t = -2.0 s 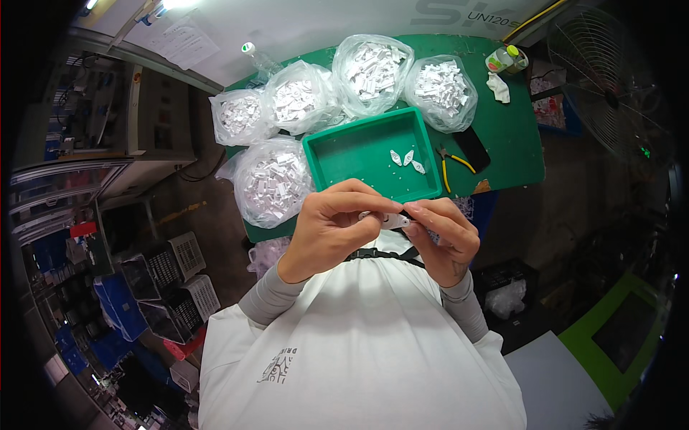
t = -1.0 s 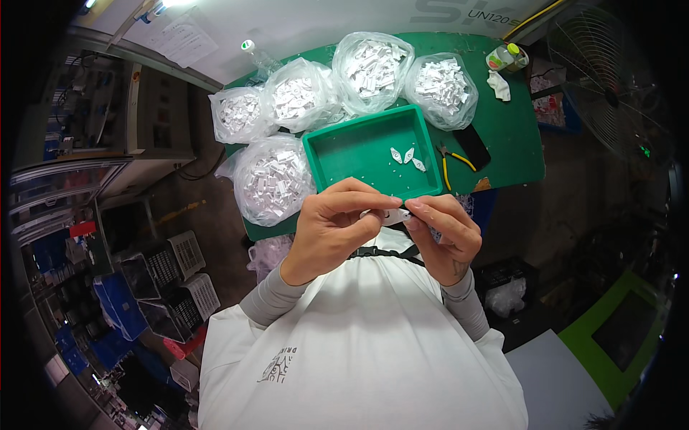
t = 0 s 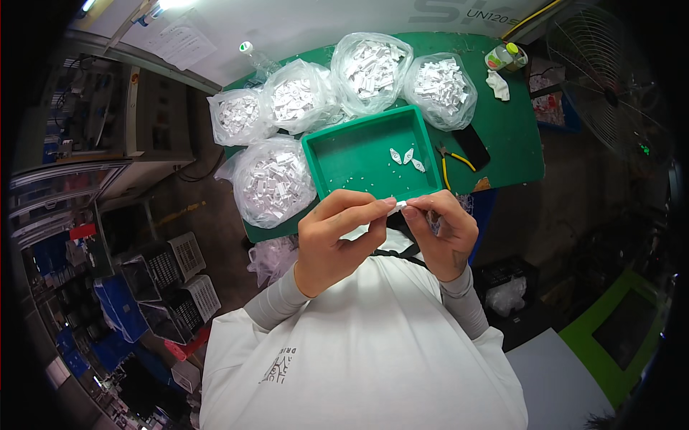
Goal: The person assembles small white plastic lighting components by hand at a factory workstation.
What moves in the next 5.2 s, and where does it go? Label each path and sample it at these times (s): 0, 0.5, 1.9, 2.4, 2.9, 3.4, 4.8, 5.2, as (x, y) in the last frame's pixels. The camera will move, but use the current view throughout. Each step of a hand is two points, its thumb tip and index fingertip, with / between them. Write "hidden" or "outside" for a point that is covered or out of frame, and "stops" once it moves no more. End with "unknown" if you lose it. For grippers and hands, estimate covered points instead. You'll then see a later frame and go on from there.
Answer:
white oval plastic part: (396, 206) (391, 198) (386, 213) (387, 218) (389, 216) (395, 208) hidden hidden
white oval plastic part: (395, 156) (395, 156) (395, 156) (395, 156) (395, 156) (395, 156) (408, 176) (413, 217)
left hand: (375, 215)/(389, 202) (376, 207)/(383, 190) (371, 214)/(381, 201) (372, 220)/(383, 206) (376, 222)/(383, 205) (376, 220)/(390, 211) (400, 184)/(405, 174) (396, 237)/(403, 219)
right hand: (404, 214)/(415, 197) (403, 207)/(408, 200) (400, 215)/(406, 199) (398, 218)/(405, 204) (400, 215)/(408, 204) (402, 213)/(405, 202) (450, 216)/(446, 197) (418, 226)/(431, 203)

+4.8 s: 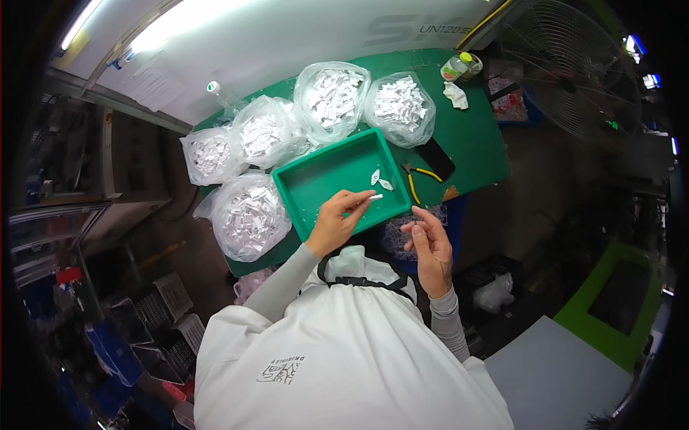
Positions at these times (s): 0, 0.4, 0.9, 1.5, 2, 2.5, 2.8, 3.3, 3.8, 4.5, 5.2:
white oval plastic part: (375, 197) (374, 239) (356, 258) (364, 271) (363, 266) (359, 261) (359, 251) hidden hidden hidden hidden
white oval plastic part: (375, 177) (375, 177) (375, 177) (375, 177) (375, 177) (375, 177) (375, 177) (375, 177) (374, 174) (346, 206) (334, 242)
small dark trimming knife: hidden hidden (384, 238) (385, 247) (385, 254) (383, 239) (386, 235) (411, 225) (412, 224) (413, 223) (394, 225)
left hand: (367, 206)/(371, 195) (365, 257)/(368, 240) (346, 270)/(353, 260) (349, 283)/(357, 274) (349, 281)/(358, 272) (354, 275)/(360, 267) (350, 266)/(357, 260) (271, 164)/(269, 152) (370, 189)/(376, 180) (354, 224)/(362, 217) (347, 252)/(346, 229)
right hand: (418, 229)/(412, 212) (385, 244)/(393, 221) (381, 264)/(397, 234) (379, 271)/(390, 256) (378, 262)/(388, 249) (377, 251)/(385, 239) (378, 246)/(387, 228) (411, 223)/(404, 223) (441, 250)/(435, 248) (382, 235)/(385, 205) (372, 236)/(369, 210)

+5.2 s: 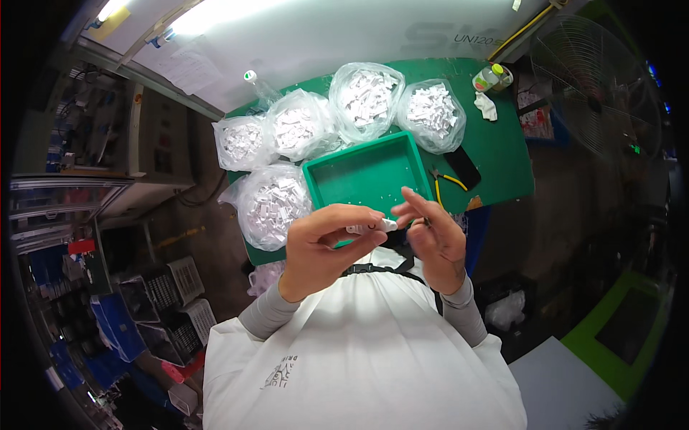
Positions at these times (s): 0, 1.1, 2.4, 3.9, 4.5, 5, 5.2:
white oval plastic part: (372, 227) (383, 241) (302, 154) hidden hidden hidden hidden
white oval plastic part: (412, 190) (412, 190) (412, 190) (390, 253) (402, 255) (411, 257) (410, 251)
small dark trimming knife: (424, 223) (403, 233) (450, 205) (403, 240) (418, 242) (428, 243) (432, 243)
left hand: (377, 244)/(379, 220) (386, 256)/(388, 231) (317, 154)/(307, 141) (382, 251)/(385, 241) unknown
right hand: (402, 232)/(402, 205) (403, 247)/(409, 229) (454, 214)/(448, 198) (404, 247)/(407, 228) (411, 260)/(417, 245) (408, 259)/(416, 246) (408, 251)/(416, 240)

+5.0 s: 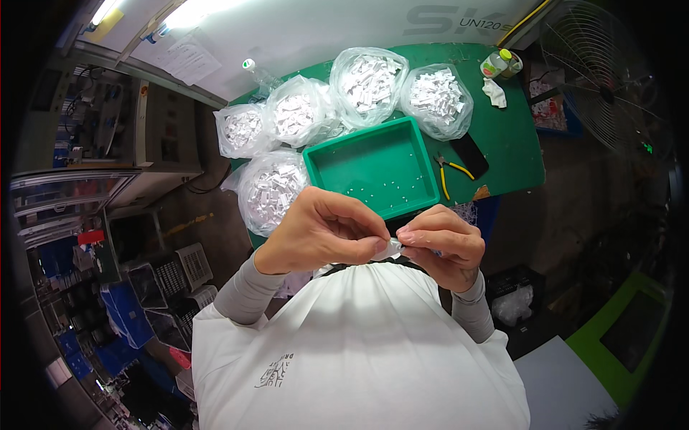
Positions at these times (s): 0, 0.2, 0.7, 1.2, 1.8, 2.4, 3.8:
white oval plastic part: (390, 248) (390, 243) (390, 241) (393, 236) (400, 221) (328, 152) hidden
green plastic tray: (371, 172) (371, 172) (371, 172) (371, 172) (371, 172) (371, 172) (383, 186)
small dark trimming knife: (399, 235) (404, 235) (401, 231) (407, 222) (426, 210) (434, 205) (493, 121)
left hand: (378, 243)/(382, 238) (380, 240)/(383, 236) (381, 236)/(381, 229) (383, 233)/(385, 226) (390, 220)/(387, 217) (325, 151)/(327, 150) (343, 217)/(342, 206)
right hand: (400, 250)/(406, 237) (400, 241)/(405, 229) (400, 238)/(407, 224) (401, 237)/(409, 222) unknown

